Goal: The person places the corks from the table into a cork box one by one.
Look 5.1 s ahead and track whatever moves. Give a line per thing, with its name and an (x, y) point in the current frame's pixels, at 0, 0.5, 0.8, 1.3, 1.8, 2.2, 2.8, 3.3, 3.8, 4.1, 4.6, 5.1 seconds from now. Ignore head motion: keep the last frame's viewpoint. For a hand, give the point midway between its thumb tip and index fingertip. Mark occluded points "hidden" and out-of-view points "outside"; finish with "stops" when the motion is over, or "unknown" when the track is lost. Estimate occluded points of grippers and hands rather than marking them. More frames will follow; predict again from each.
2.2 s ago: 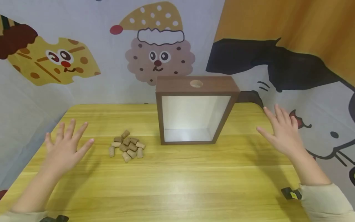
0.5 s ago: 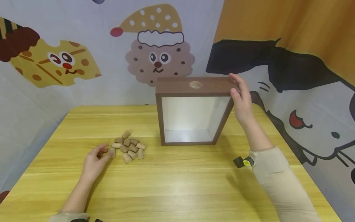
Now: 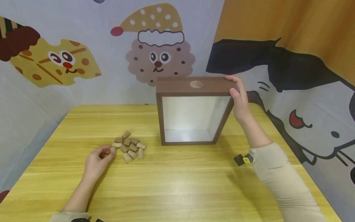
tan cork: (113, 151) (113, 151) (112, 150) (117, 145) (133, 134) (155, 121) (180, 89) (195, 74) (197, 80) (207, 135) stops
left hand: (113, 150) (112, 151) (111, 151) (116, 145) (134, 134) (155, 122) (180, 90) (195, 74) (198, 79) (197, 82) (194, 84) (168, 105)

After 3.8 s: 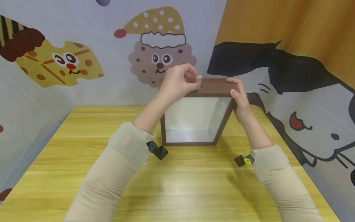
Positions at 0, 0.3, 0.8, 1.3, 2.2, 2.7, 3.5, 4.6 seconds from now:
tan cork: (199, 81) (208, 135) stops
left hand: (199, 81) (199, 83) (196, 85) (170, 106) (131, 139) (128, 154) (131, 160) (135, 154)

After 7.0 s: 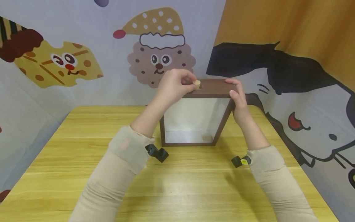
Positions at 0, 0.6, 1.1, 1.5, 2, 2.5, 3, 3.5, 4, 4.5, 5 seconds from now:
tan cork: (197, 84) (200, 138) stops
brown cork: hidden hidden hidden (123, 151) (123, 151) (123, 151) (124, 151) (123, 149) (133, 142) (156, 125) (182, 93)
left hand: (198, 83) (195, 87) (167, 107) (142, 125) (126, 145) (124, 152) (125, 153) (124, 150) (134, 143) (156, 128) (185, 94)

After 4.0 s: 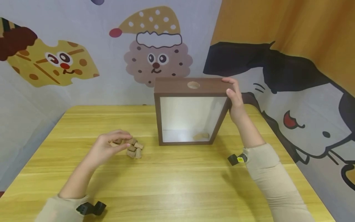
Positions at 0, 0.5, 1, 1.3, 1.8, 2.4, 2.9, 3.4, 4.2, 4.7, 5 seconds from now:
brown cork: (130, 141) (153, 124) (179, 92) (189, 74) (194, 80) (196, 131) stops
left hand: (131, 142) (153, 127) (182, 92) (191, 74) (196, 79) (196, 82) (178, 95) (142, 121) (116, 144) (117, 146) (117, 147)

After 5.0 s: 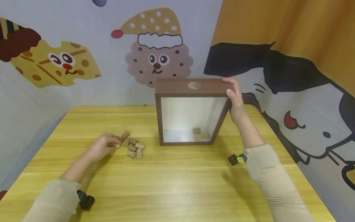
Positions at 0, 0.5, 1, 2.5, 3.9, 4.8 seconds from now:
pale tan cork: (117, 145) (122, 142) (136, 129) (194, 79) (174, 138) (174, 138)
left hand: (119, 146) (124, 141) (139, 130) (196, 78) (164, 113) (119, 131)

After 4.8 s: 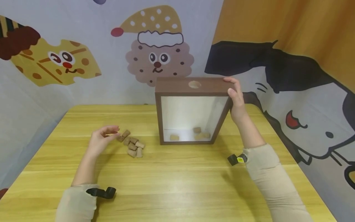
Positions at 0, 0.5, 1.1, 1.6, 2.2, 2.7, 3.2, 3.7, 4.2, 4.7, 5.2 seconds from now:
dark brown cork: (120, 138) (120, 138) (118, 138) (122, 131) (142, 125) (175, 97) (190, 76) (194, 83) (185, 132) stops
left hand: (119, 130) (122, 137) (121, 137) (124, 130) (146, 124) (179, 94) (194, 74) (198, 80) (197, 81) (180, 99) (144, 119)

